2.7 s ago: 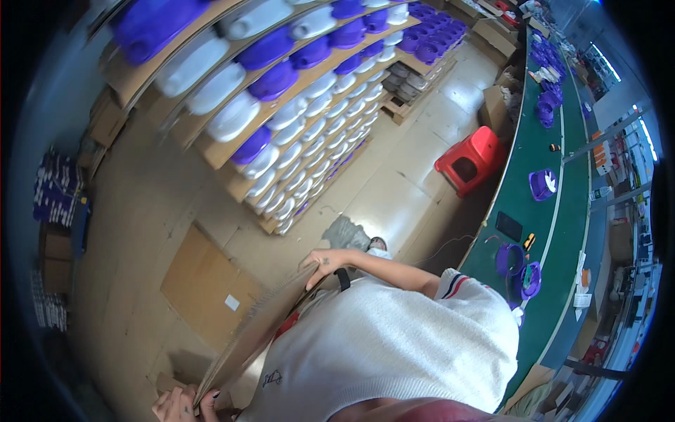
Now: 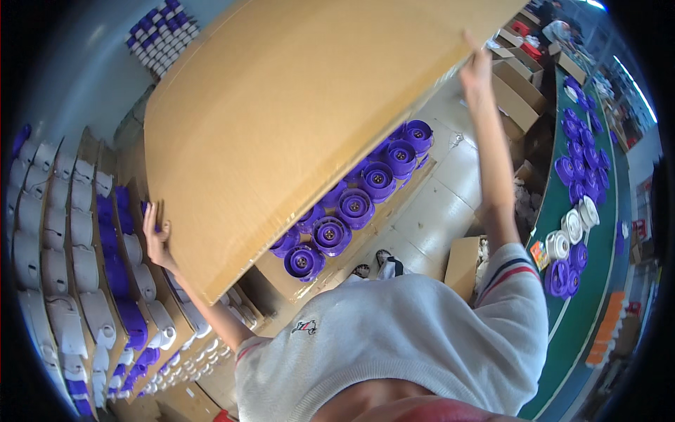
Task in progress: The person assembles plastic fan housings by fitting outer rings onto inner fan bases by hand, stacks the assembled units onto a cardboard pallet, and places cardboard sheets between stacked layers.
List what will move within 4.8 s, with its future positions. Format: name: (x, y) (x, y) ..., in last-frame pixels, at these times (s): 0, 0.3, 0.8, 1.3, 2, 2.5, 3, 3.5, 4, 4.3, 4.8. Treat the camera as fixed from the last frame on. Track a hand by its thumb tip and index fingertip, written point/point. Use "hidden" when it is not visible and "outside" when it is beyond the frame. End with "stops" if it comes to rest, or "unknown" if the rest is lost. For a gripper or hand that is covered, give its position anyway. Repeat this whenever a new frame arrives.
large cardboard sheet: (301, 121) (318, 139) (334, 166) (332, 168) (345, 169) (537, 221) stops
left hand: (167, 217)/(167, 214) (236, 252)/(229, 245) (266, 275)/(263, 278) (256, 267)/(258, 273) (260, 229)/(254, 227) (428, 188)/(428, 157) unknown
right hand: (479, 40)/(475, 29) (410, 137)/(417, 128) (390, 180)/(392, 179) (382, 199)/(386, 193) (374, 213)/(375, 214) (487, 303)/(485, 297) (515, 364)/(514, 360) (484, 387)/(484, 384) (463, 393)/(467, 399) (473, 397)/(472, 399) (474, 398)/(471, 399)

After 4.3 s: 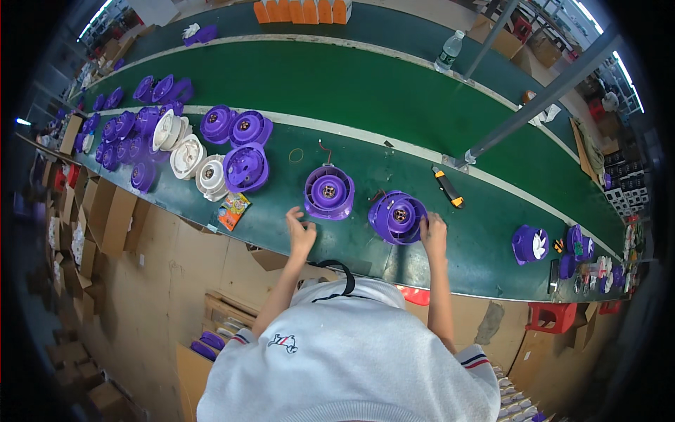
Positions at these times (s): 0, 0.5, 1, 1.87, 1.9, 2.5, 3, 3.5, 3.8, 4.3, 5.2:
assembled purple fan housing: (329, 193) (330, 193) (330, 194) (332, 195) (332, 194) (324, 196) (303, 232) (310, 240) (311, 238) (310, 241) (214, 348)
assembled purple fan housing: (399, 217) (398, 215) (398, 217) (401, 218) (401, 217) (399, 215) (376, 242) (383, 255) (385, 252) (385, 254) (371, 261)
left hand: (311, 224)/(299, 207) (319, 222)/(303, 198) (328, 221)/(306, 193) (344, 217)/(308, 190) (343, 217)/(308, 191) (335, 218)/(295, 192) (316, 255)/(273, 229) (320, 265)/(275, 239) (298, 266)/(277, 253) (294, 256)/(298, 250) (231, 360)/(225, 356)
right hand: (425, 216)/(426, 215) (425, 210)/(427, 211) (424, 213)/(427, 214) (397, 250)/(422, 211) (396, 249)/(421, 211) (393, 240)/(418, 208) (375, 268)/(396, 232) (374, 281)/(403, 253) (405, 280)/(417, 268) (406, 265)/(405, 262) (394, 272)/(383, 265)

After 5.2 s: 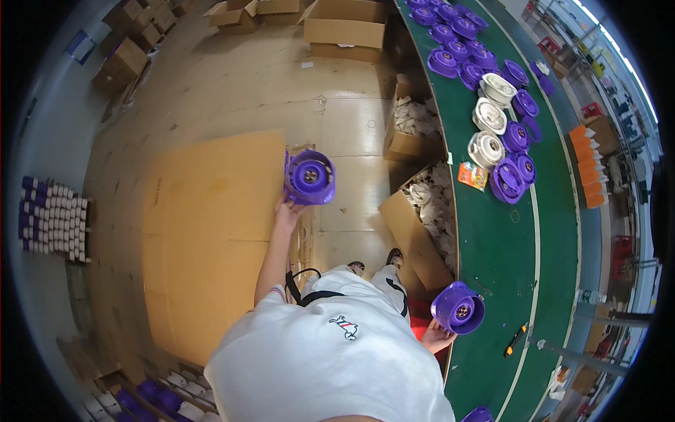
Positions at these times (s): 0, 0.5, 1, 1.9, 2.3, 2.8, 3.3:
assembled purple fan housing: (310, 177) (263, 158) (260, 151) (261, 141) stops
assembled purple fan housing: (459, 309) (448, 234) (403, 160) (278, 186) (256, 196) (258, 189) (257, 187)
left hand: (293, 198)/(292, 189) (247, 179)/(248, 173) (241, 170)/(244, 169) (259, 206)/(260, 200) (245, 219)/(243, 208) (244, 211)/(242, 203) (244, 203)/(243, 198)
right hand: (458, 331)/(454, 319) (465, 255)/(455, 243) (431, 172)/(418, 170) (300, 173)/(296, 183) (275, 179)/(277, 187) (281, 179)/(281, 184) (282, 178)/(279, 175)

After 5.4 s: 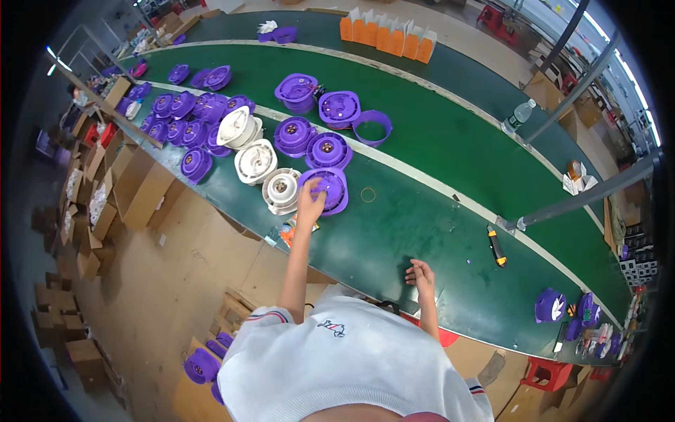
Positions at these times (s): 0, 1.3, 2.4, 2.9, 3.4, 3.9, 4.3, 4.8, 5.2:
purple fan base: (339, 109) (392, 159) (413, 255) (332, 226) (282, 208) (290, 196) (287, 235) (297, 384) (297, 421)
purple outer ring: (371, 127) (421, 185) (434, 260) (340, 226) (282, 206) (289, 194) (284, 231) (297, 384) outside
purple fan base: (297, 92) (297, 92) (297, 92) (297, 92) (343, 105) (379, 145) (374, 164) stops
left hand: (323, 192)/(318, 179) (366, 147)/(380, 157) (387, 224)/(398, 241) (302, 216)/(316, 211) (254, 214)/(266, 208) (265, 203)/(278, 195) (260, 241)/(273, 228) (288, 372)/(293, 355) (307, 406)/(304, 401)
right hand: (416, 264)/(412, 261) (437, 191)/(443, 170) (454, 232)/(454, 218) (375, 169)/(377, 164) (350, 113)/(354, 117) (392, 151)/(393, 155) (396, 165)/(406, 168) (317, 325)/(307, 321) (282, 385)/(280, 382)

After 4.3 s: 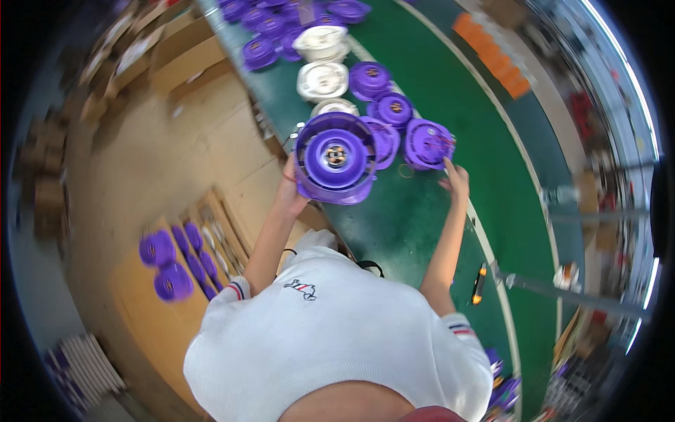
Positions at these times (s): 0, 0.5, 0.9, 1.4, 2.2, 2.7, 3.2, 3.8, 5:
purple fan base: (335, 159) (260, 325) (228, 351) (198, 320) (200, 315) (194, 317) stops
purple outer ring: (335, 154) (259, 328) (226, 355) (196, 321) (197, 315) (192, 319) stops
purple fan base: (428, 145) (418, 157) stops
left hand: (293, 152)/(312, 147) (249, 298)/(261, 282) (239, 337)/(238, 330) (211, 322)/(209, 321) (213, 324)/(206, 319) (231, 311)/(234, 304) (222, 306)/(221, 298) (218, 307)/(217, 307) (252, 283)/(256, 282)
right hand: (445, 157)/(449, 165) (305, 263)/(295, 254) (229, 306)/(228, 303) (247, 290)/(246, 284) (261, 285)/(259, 282) (285, 268)/(283, 266) (292, 273)/(292, 270) (350, 253)/(345, 252) (410, 259)/(388, 273)

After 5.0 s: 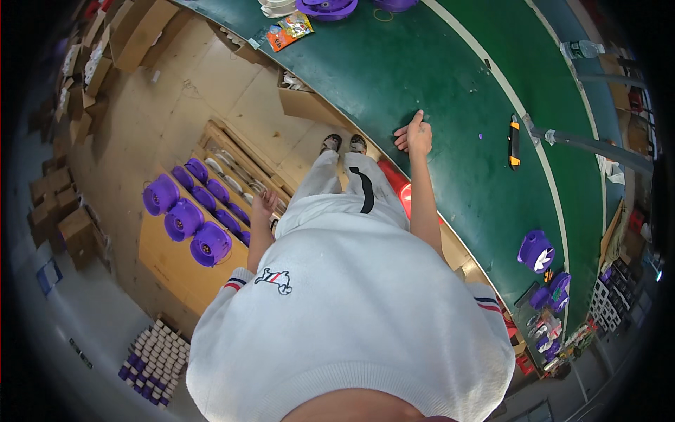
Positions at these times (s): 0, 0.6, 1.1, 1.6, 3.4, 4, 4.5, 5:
purple fan base: hidden hidden outside outside (543, 19) (524, 116) (472, 147) (417, 139)
purple outer ring: hidden hidden outside outside outside (436, 110) (374, 162) (270, 208)
left hand: (263, 189)/(267, 187) (286, 115)/(291, 112) (309, 57)/(310, 46) outside outside (367, 8)/(442, 43) (309, 103)/(356, 91) (218, 177)/(237, 158)
right hand: (421, 110)/(400, 133) (418, 106)/(400, 129) (416, 112)/(398, 132) (450, 15)/(427, 24) (553, 29)/outside (527, 100)/(508, 74) (467, 132)/(450, 104) (371, 136)/(355, 115)

